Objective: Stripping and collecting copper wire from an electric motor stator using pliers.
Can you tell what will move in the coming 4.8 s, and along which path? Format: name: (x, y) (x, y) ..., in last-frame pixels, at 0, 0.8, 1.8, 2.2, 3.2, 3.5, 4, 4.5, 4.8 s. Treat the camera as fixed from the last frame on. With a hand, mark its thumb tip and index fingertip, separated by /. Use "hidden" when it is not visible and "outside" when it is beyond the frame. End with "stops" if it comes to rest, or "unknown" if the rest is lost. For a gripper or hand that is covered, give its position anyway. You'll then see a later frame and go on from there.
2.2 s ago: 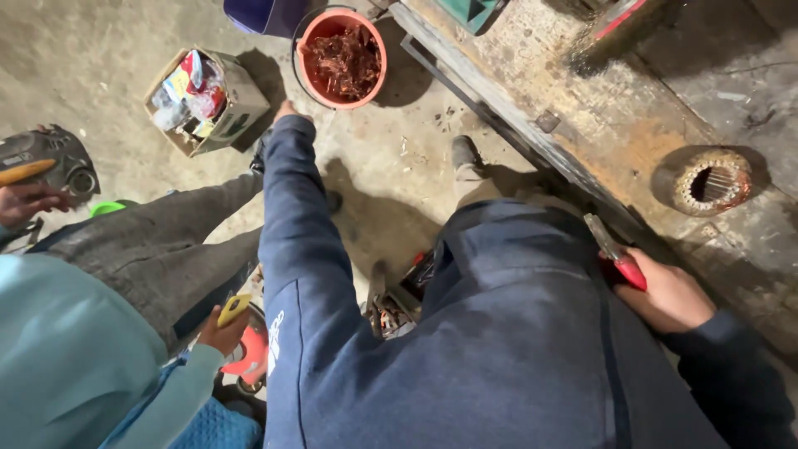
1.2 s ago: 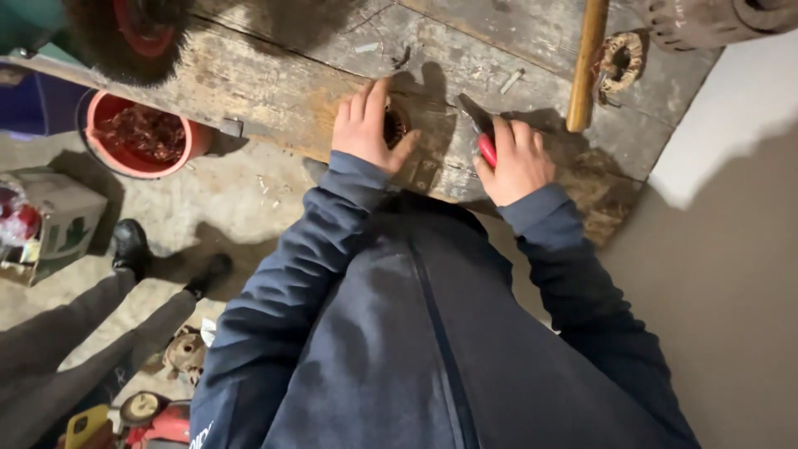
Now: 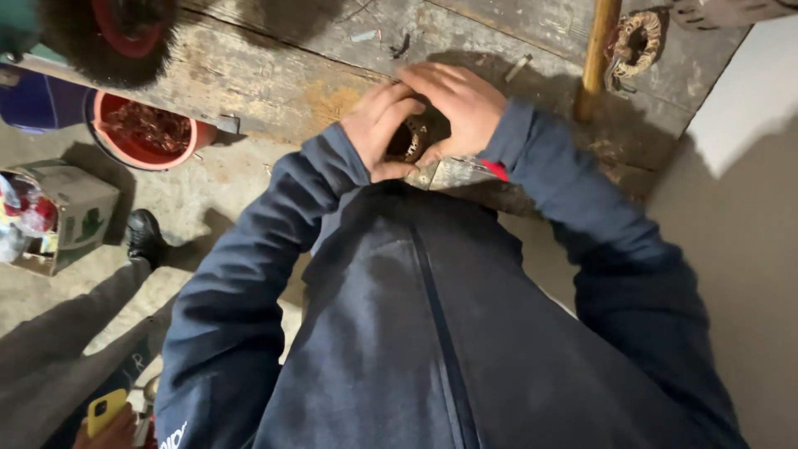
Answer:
round motor stator: (405, 137) (395, 131) (398, 130) (397, 130) (393, 123) (390, 122) (388, 119) (393, 120) (394, 119)
red-handled pliers: (487, 166) (487, 166) (489, 135) (477, 160) (477, 152) (471, 149) (459, 152) (456, 158) (471, 178)
left hand: (412, 172)/(420, 106) (405, 150)/(367, 110) (409, 153)/(404, 137) (415, 160)/(401, 129) (420, 156)/(402, 137) (414, 153)/(394, 138) (410, 155)/(392, 135) (409, 153)/(398, 130) (421, 150)/(404, 127)
right hand: (428, 161)/(410, 62) (404, 151)/(380, 99) (492, 167)/(511, 123) (495, 199)/(467, 181) (513, 150)/(475, 159) (511, 159)/(490, 158) (476, 185)/(459, 158) (465, 169)/(469, 128) (497, 208)/(462, 181)

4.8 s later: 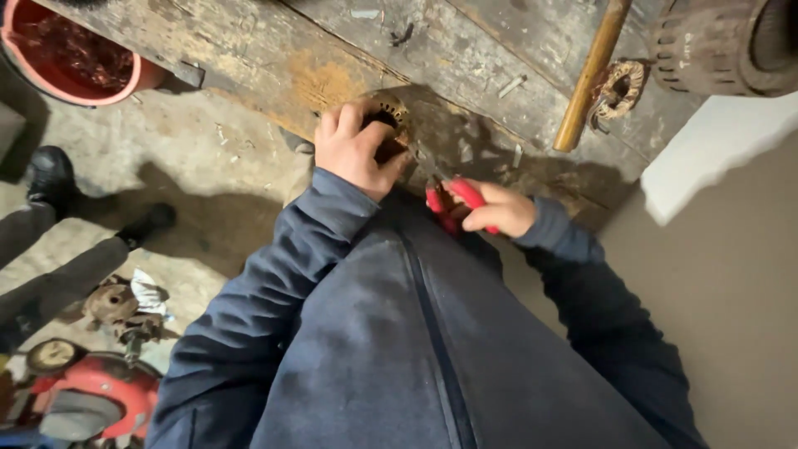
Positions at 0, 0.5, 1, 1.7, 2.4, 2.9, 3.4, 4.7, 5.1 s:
round motor stator: (380, 121) (379, 118) (389, 117) (382, 122) (367, 113) (368, 117) (384, 120) (408, 136) (385, 127)
red-handled pliers: (448, 195) (444, 177) (471, 108) (435, 140) (446, 133) (452, 76) stops
left hand: (404, 159)/(391, 132) (396, 163)/(391, 141) (420, 139)/(390, 119) (404, 159)/(389, 143) (383, 142)/(372, 125) (393, 142)/(382, 139) (448, 182)/(444, 175) (118, 133)/(106, 120) (245, 158)/(242, 131)
right hand: (467, 228)/(437, 195) (480, 183)/(429, 191) (476, 144)/(474, 105) (458, 185)/(428, 153) (452, 177)/(445, 160) (396, 177)/(409, 84) (379, 140)/(384, 89) (414, 165)/(418, 152) (399, 160)/(397, 137)

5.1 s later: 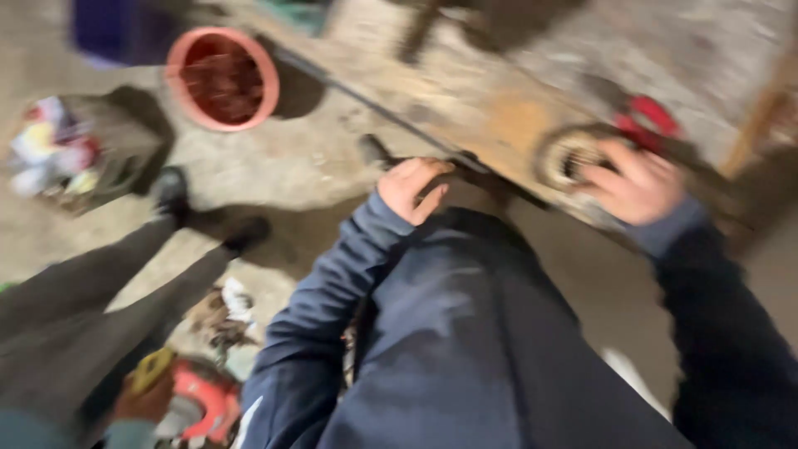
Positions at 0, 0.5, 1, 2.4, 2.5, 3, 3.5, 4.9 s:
red-handled pliers: (633, 115) (633, 115) (633, 115) (644, 221) (620, 236) (603, 224) (591, 222) (615, 225)
small bundle of copper wire: hidden hidden hidden hidden hidden (586, 178) (581, 177) (586, 194)
left hand: (444, 188)/(448, 165) (590, 183)/(571, 122) (594, 181)/(597, 127) (578, 189)/(605, 121) (575, 191)/(605, 127) (568, 192)/(603, 130) (573, 185)/(609, 132) (561, 190)/(596, 132)
right hand: (584, 192)/(590, 172) (585, 181)/(590, 157) (590, 179)/(602, 161) (649, 252)/(613, 223) (637, 270)/(594, 239) (636, 254)/(573, 226) (604, 253)/(567, 231) (608, 220)/(646, 205)

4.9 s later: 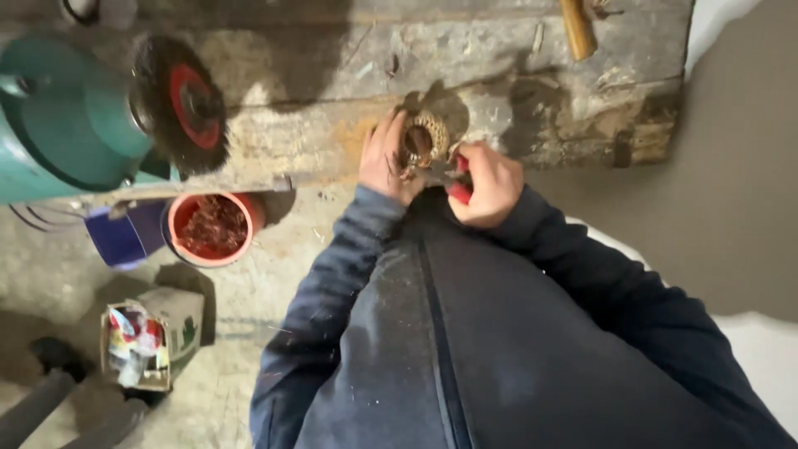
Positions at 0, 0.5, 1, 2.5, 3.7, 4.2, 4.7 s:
red-handled pliers: (455, 178) (450, 206) (464, 218) (314, 257) (261, 145) (251, 151) (276, 132)
small bundle of copper wire: (413, 170) (409, 206) (415, 237) hidden hidden hidden hidden
left hand: (425, 169)/(405, 114) (430, 236)/(391, 162) (445, 235)/(420, 245) (302, 315)/(296, 311) (260, 361)/(262, 359) (217, 366)/(218, 363) (229, 362)/(233, 360)
right hand: (451, 177)/(459, 150) (449, 213)/(441, 187) (480, 226)/(442, 207) (327, 254)/(310, 244) (261, 152)/(242, 133) (255, 161)/(233, 137) (275, 141)/(253, 119)

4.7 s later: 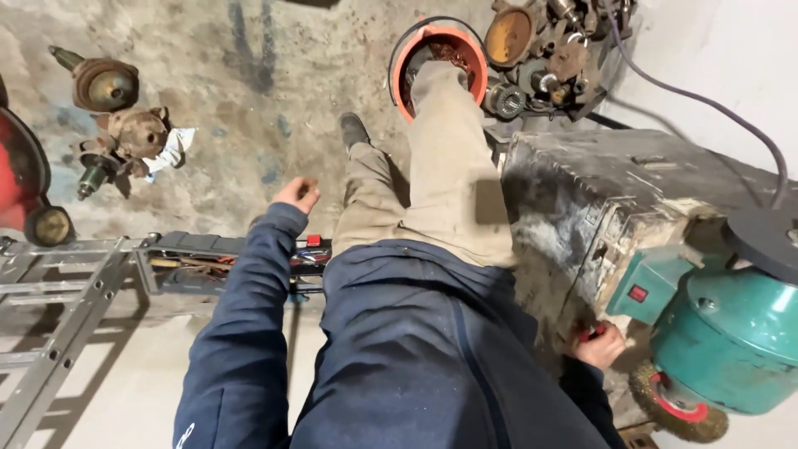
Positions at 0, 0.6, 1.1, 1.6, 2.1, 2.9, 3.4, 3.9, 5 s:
left hand: (318, 189)/(311, 182) (321, 199)/(317, 190) (320, 218)/(316, 208) (321, 186)/(308, 164) (325, 142)/(297, 124) (338, 127)/(324, 111) (341, 136)/(324, 129) (318, 130)/(307, 120) (306, 119)/(300, 104)
right hand: (580, 317)/(604, 316) (576, 319)/(608, 324) (587, 328)/(616, 330) (430, 221)/(445, 206) (405, 147)/(429, 137) (373, 122)/(373, 105) (354, 92)/(359, 66) (353, 110)/(356, 81) (344, 114)/(344, 113)

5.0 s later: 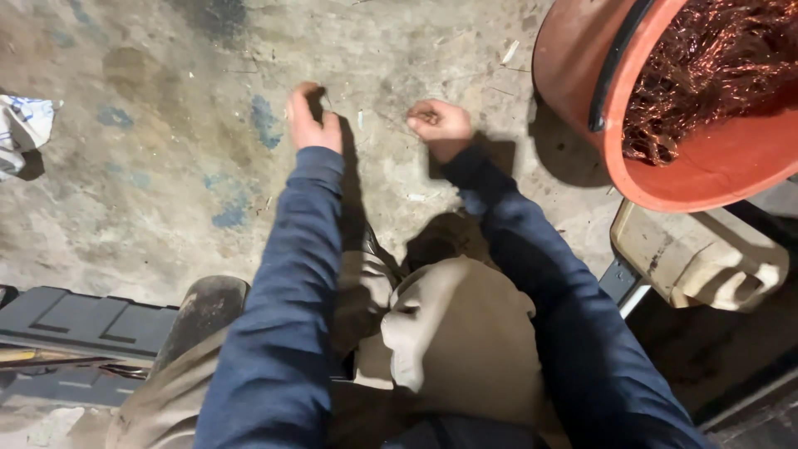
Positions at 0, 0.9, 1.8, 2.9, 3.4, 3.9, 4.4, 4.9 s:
loose thin copper wire strands: (421, 118) (476, 91) (417, 79) (658, 146) hidden hidden hidden hidden
small pinch of wire scraps: hidden hidden hidden hidden hidden (352, 109) (352, 109) (374, 119)
left hand: (326, 119)/(318, 85) (358, 140)/(356, 124) (326, 132)/(326, 119) (520, 114)/(509, 110) outside (351, 159)/(317, 112) (343, 145)/(336, 134) (355, 130)/(344, 101)
right hand: (411, 120)/(411, 116) (482, 95)/(484, 90) (420, 90)/(419, 38) (524, 133)/(528, 116) outside (455, 153)/(496, 96) (429, 123)/(420, 114) (424, 118)/(421, 113)

